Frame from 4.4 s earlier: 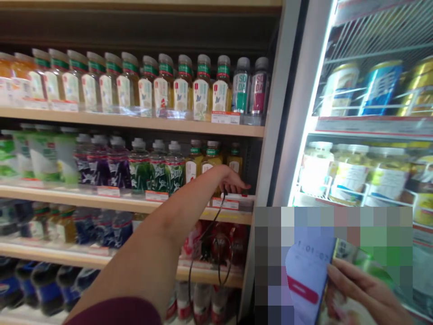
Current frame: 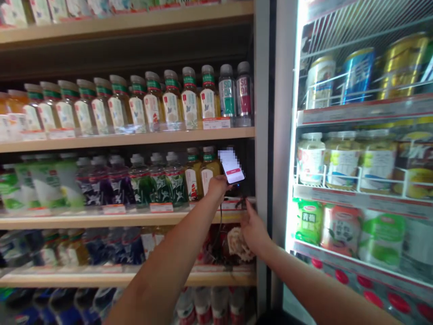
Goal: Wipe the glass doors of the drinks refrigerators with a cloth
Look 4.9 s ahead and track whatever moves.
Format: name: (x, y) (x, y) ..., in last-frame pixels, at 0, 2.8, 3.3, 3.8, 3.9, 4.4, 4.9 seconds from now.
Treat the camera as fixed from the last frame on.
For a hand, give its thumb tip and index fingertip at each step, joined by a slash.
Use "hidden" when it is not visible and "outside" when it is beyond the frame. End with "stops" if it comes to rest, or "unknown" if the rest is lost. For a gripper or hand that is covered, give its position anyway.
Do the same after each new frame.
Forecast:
smartphone with black cable: (231, 166) (233, 173) (234, 175) (239, 183) (235, 197) (178, 275) hidden
cream patterned cloth: (239, 244) (241, 252) (238, 253) (258, 287) outside outside (220, 312)
left hand: (231, 177)/(231, 178) (233, 201)/(233, 200) (237, 179)/(233, 181) (235, 195)/(234, 198) (230, 215)/(230, 216) (168, 306)/(167, 298) unknown
right hand: (242, 222)/(244, 199) (242, 230)/(239, 206) (243, 226)/(241, 205) (247, 252)/(238, 239) (250, 295)/(239, 281) outside/(244, 322) (212, 276)/(213, 270)

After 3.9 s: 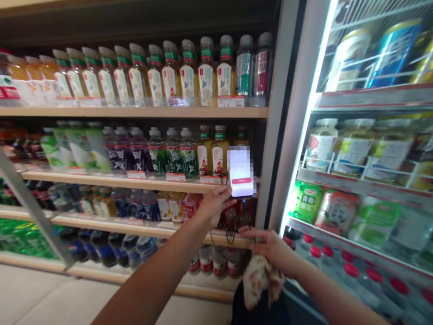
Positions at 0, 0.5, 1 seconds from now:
smartphone with black cable: (241, 172) (187, 230) hidden
cream patterned cloth: (261, 279) (253, 305) (220, 258)
left hand: (236, 186)/(235, 187) (181, 248)/(180, 244) unknown
right hand: (246, 245)/(238, 236) (244, 270)/(239, 266) (215, 233)/(216, 231)

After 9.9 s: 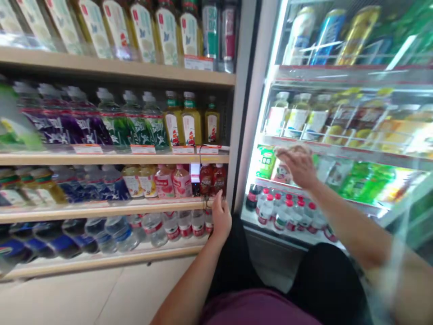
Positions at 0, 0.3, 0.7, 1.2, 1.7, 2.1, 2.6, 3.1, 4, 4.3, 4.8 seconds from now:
cream patterned cloth: (292, 160) (337, 125) (327, 142) (351, 128) (360, 135) (363, 156) (387, 184) (352, 193) (326, 173) (350, 144) (317, 151)
left hand: (224, 202)/(222, 191) (265, 169)/(264, 156) (271, 157)/(270, 143) (271, 159)/(269, 144) (272, 158)/(269, 144) (274, 157)/(269, 143) (268, 172)/(267, 159) (267, 173)/(265, 159) (268, 174)/(262, 162) (267, 174)/(265, 160) (320, 165)/(336, 151)
right hand: (283, 165)/(280, 158) (325, 145)/(317, 129) (326, 157)/(316, 146) (336, 146)/(332, 131) (344, 155)/(343, 139) (349, 170)/(349, 154) (366, 190)/(380, 175) (341, 200)/(348, 186) (316, 188)/(321, 173) (332, 163)/(340, 147) (349, 158)/(339, 144)

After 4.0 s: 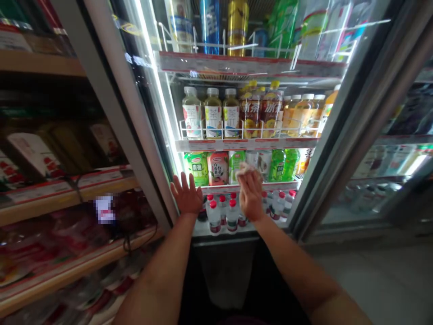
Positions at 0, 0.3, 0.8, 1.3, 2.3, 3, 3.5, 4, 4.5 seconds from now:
cream patterned cloth: (247, 172) (256, 141) (231, 154) (194, 92) (228, 114) (198, 90) (211, 73) (206, 58) (232, 103)
left hand: (199, 186)/(190, 174) (197, 186)/(188, 173) (238, 167)/(246, 151) (201, 102)/(186, 73) (233, 127)/(240, 110) (208, 108)/(205, 82) (218, 95)/(221, 65) (224, 86)/(223, 60) (227, 123)/(245, 112)
right hand: (244, 189)/(241, 175) (248, 163)/(248, 146) (259, 155)/(248, 142) (281, 154)/(286, 138) (289, 130)/(306, 111) (289, 130)/(305, 110) (290, 130)/(304, 110) stops

